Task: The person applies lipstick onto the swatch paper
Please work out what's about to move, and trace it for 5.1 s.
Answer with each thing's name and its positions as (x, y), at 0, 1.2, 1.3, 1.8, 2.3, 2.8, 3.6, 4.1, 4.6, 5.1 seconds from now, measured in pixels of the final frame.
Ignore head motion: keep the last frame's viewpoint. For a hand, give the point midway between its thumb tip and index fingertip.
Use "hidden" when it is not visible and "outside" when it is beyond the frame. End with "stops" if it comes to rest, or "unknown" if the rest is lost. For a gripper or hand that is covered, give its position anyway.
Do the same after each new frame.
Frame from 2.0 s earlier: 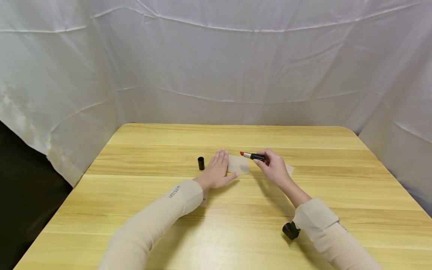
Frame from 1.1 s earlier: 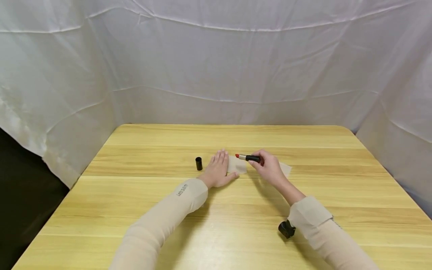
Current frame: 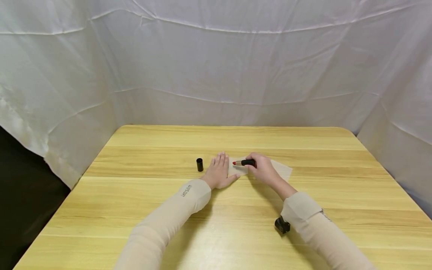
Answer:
red lipstick in a black tube: (245, 162) (243, 161) (242, 161) (241, 161) (239, 161) (240, 161) (247, 164) (252, 167) (254, 169) (257, 166)
right hand: (247, 164) (244, 161) (244, 161) (243, 162) (241, 161) (242, 162) (251, 165) (256, 168) (258, 170) (260, 167)

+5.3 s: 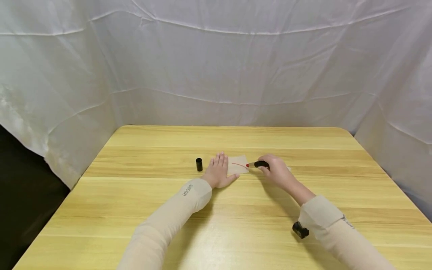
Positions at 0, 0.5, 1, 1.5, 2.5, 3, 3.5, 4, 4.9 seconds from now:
red lipstick in a black tube: (257, 164) (262, 161) (274, 160) (282, 159) (286, 164) stops
right hand: (260, 165) (266, 162) (277, 161) (285, 160) (290, 164) (291, 164) (292, 162) (292, 162) (289, 165)

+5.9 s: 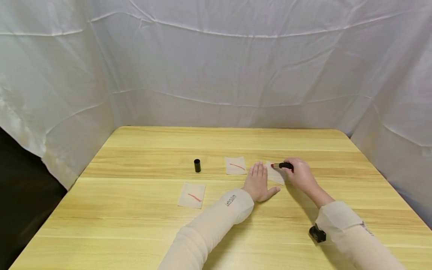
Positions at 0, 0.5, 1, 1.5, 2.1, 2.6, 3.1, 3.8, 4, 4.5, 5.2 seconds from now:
red lipstick in a black tube: (281, 165) (280, 165) (279, 165) (280, 166) (282, 169) (285, 174) (288, 178) (290, 180) (290, 178) (290, 169) (289, 168)
right hand: (285, 165) (283, 166) (282, 166) (283, 167) (285, 170) (288, 175) (291, 180) (293, 181) (293, 178) (294, 169) (293, 169)

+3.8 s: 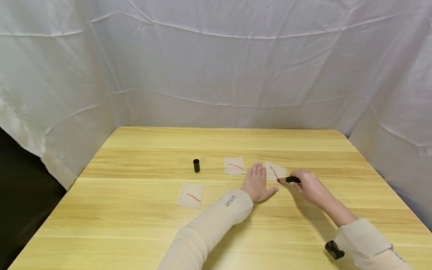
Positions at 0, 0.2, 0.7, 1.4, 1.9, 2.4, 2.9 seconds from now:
red lipstick in a black tube: (289, 179) (289, 177) (289, 169) (288, 167) (283, 166) (273, 166) (260, 166)
right hand: (292, 181) (292, 178) (292, 169) (292, 168) (287, 168) (276, 170) (263, 171)

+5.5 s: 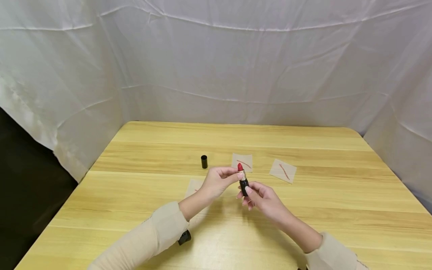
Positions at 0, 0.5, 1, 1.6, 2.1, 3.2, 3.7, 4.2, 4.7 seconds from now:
left hand: (244, 174) (244, 176) (242, 177) (241, 178) (241, 177) (237, 175) (236, 176) (218, 163) (204, 157)

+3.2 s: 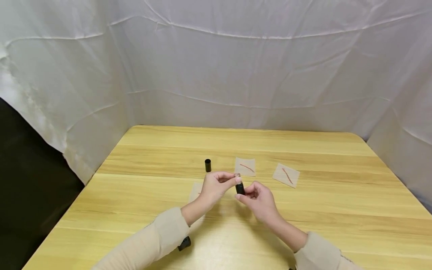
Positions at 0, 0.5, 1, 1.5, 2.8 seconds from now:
red lipstick in a black tube: (240, 186) (239, 187) (245, 181) (248, 181) (249, 180)
left hand: (240, 178) (239, 179) (222, 166) (208, 160) (211, 162)
right hand: (241, 195) (240, 193) (246, 188) (249, 188) (250, 188)

